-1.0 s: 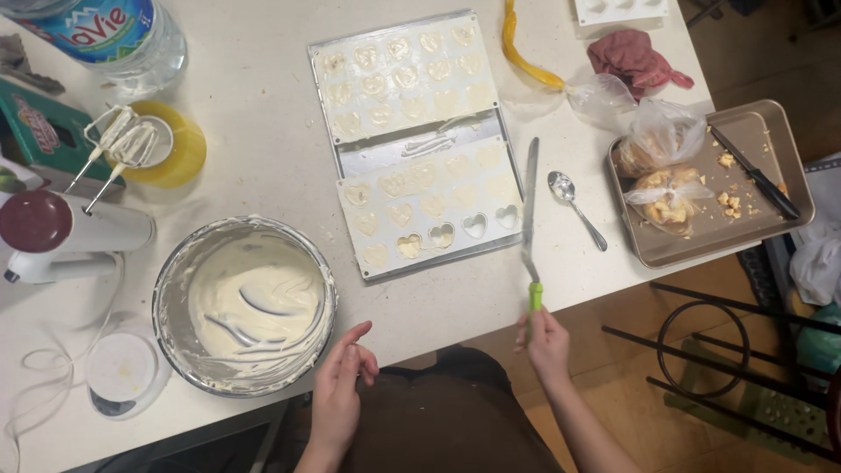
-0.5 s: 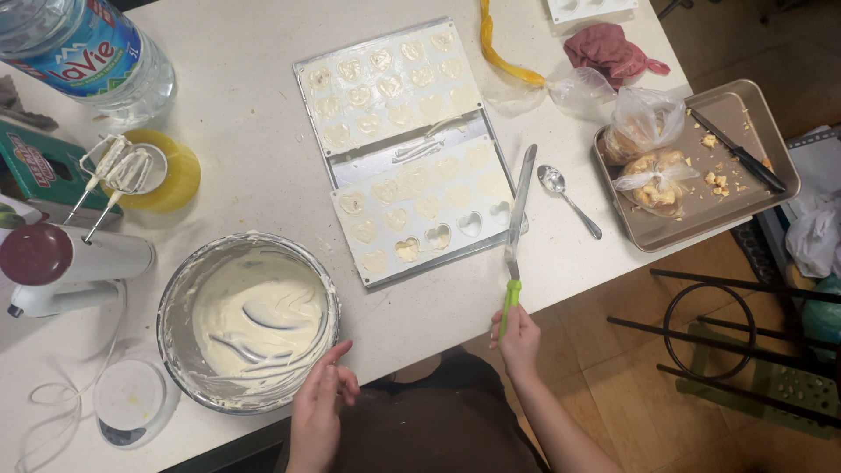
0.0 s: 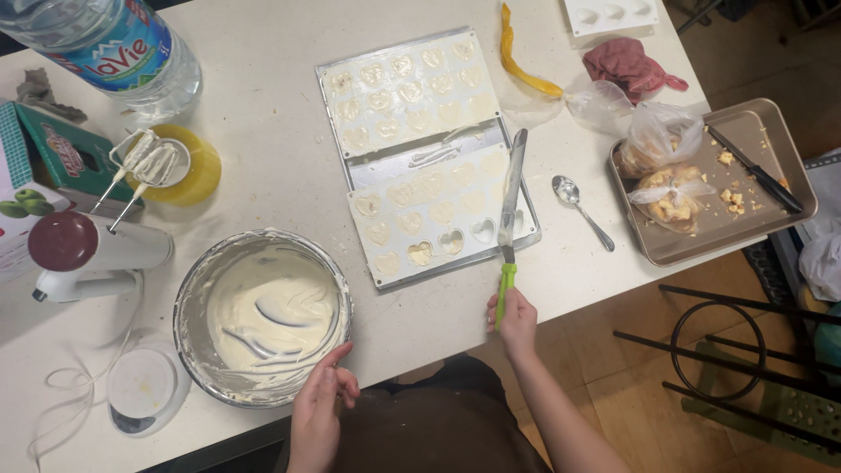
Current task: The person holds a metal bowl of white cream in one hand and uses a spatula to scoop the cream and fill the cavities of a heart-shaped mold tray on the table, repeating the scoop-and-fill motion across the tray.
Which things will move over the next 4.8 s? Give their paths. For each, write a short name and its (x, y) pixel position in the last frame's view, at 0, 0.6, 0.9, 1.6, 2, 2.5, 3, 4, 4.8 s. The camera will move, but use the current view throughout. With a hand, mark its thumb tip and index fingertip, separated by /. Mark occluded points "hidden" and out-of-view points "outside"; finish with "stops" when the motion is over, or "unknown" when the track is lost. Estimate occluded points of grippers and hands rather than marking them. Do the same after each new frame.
metal bowl of white cream: (263, 318) (263, 318) (263, 318) (263, 318) (263, 318) (263, 318) (291, 301) (287, 301) (321, 317)
offset spatula with green handle: (507, 229) (501, 222) (515, 222) (454, 230) (400, 256) (420, 275) (342, 323) (504, 328) (498, 309)
left hand: (329, 369)/(349, 347) (338, 359)/(359, 339) (340, 358)/(361, 338) (319, 375)/(342, 351) (291, 394)/(315, 367) (255, 393)/(284, 366) (176, 369)/(215, 345) (185, 357)/(192, 361) (243, 394)/(229, 401)
right hand: (511, 282)/(492, 295) (523, 284)/(508, 298) (534, 283)/(519, 296) (488, 290)/(477, 298) (438, 309)/(429, 320) (450, 337)/(433, 337) (420, 376)/(414, 351) (598, 379)/(584, 349) (595, 333)/(580, 320)

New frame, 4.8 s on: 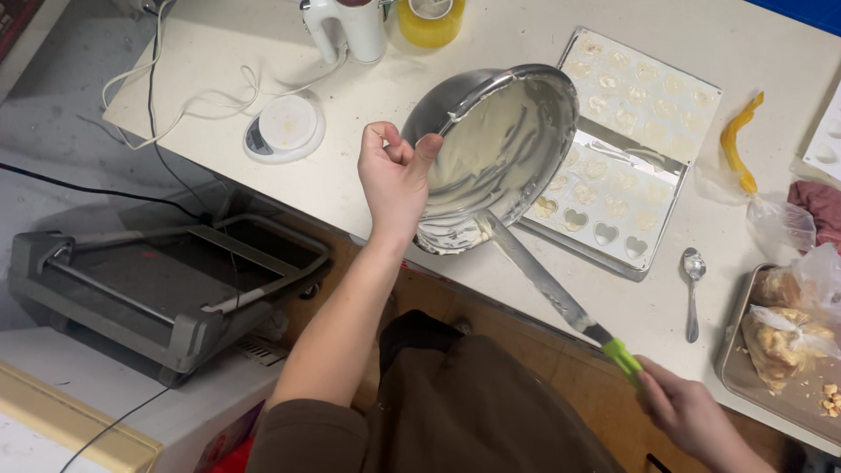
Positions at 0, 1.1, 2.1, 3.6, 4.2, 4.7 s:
metal bowl of white cream: (489, 158) (464, 122) (381, 156) (415, 182) (435, 196) (443, 191)
offset spatula with green handle: (562, 302) (516, 281) (573, 297) (568, 312) (513, 239) (474, 219)
left hand: (435, 136)/(399, 146) (395, 114)/(381, 130) (260, 184)/(290, 188) (308, 186)/(331, 196) (328, 181)/(351, 190) (334, 132)/(364, 147)
right hand: (637, 378)/(627, 363) (579, 357)/(569, 347) (604, 381)/(614, 356) (609, 407)/(615, 377) (563, 289)/(556, 292) (540, 259)/(535, 248)

